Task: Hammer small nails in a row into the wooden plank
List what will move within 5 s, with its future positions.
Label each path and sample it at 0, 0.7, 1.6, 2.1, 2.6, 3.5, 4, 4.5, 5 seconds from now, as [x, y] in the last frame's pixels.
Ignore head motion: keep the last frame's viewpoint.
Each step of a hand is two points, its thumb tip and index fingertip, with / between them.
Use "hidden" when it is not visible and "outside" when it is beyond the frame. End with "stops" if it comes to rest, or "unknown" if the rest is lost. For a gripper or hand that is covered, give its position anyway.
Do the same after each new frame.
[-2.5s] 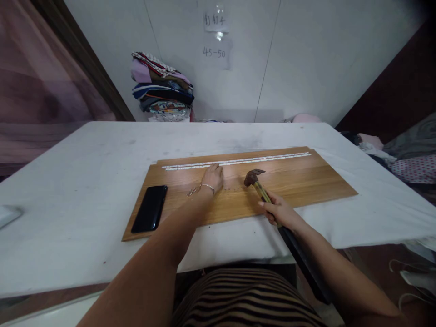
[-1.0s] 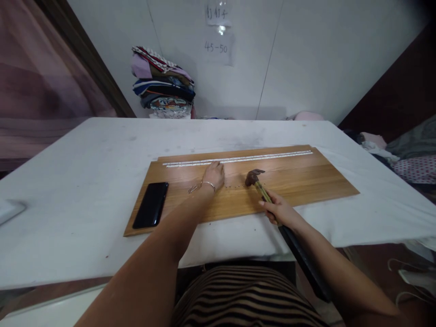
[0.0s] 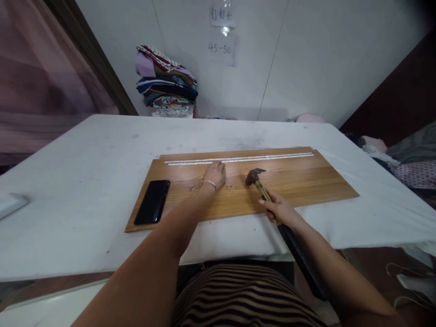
claw hammer with black grip: [282, 227] [283, 227] [283, 228] [283, 227] [282, 228] [283, 228] [285, 226] [245, 202] [202, 205]
left hand: [223, 169]/[225, 171] [223, 169]/[225, 171] [223, 169]/[225, 171] [223, 168]/[225, 171] [223, 169]/[225, 171] [223, 168]/[225, 171] [224, 165]/[225, 164] [251, 156]/[250, 168] [235, 172]/[230, 178]
right hand: [258, 202]/[255, 191] [259, 201]/[256, 189] [259, 201]/[256, 190] [258, 201]/[256, 190] [258, 202]/[256, 189] [259, 202]/[257, 191] [261, 199]/[260, 191] [238, 174]/[236, 163] [287, 174]/[289, 171]

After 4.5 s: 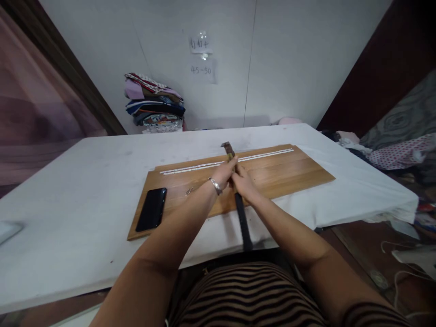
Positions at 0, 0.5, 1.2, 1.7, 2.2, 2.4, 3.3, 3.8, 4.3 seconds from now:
claw hammer with black grip: [238, 196] [199, 205] [201, 199] stops
left hand: [237, 155]/[239, 167] [226, 172]/[222, 178] [230, 178]/[229, 179] [233, 179]/[233, 179] stops
right hand: [228, 172]/[225, 163] [274, 169]/[275, 167] [275, 171]/[277, 171] stops

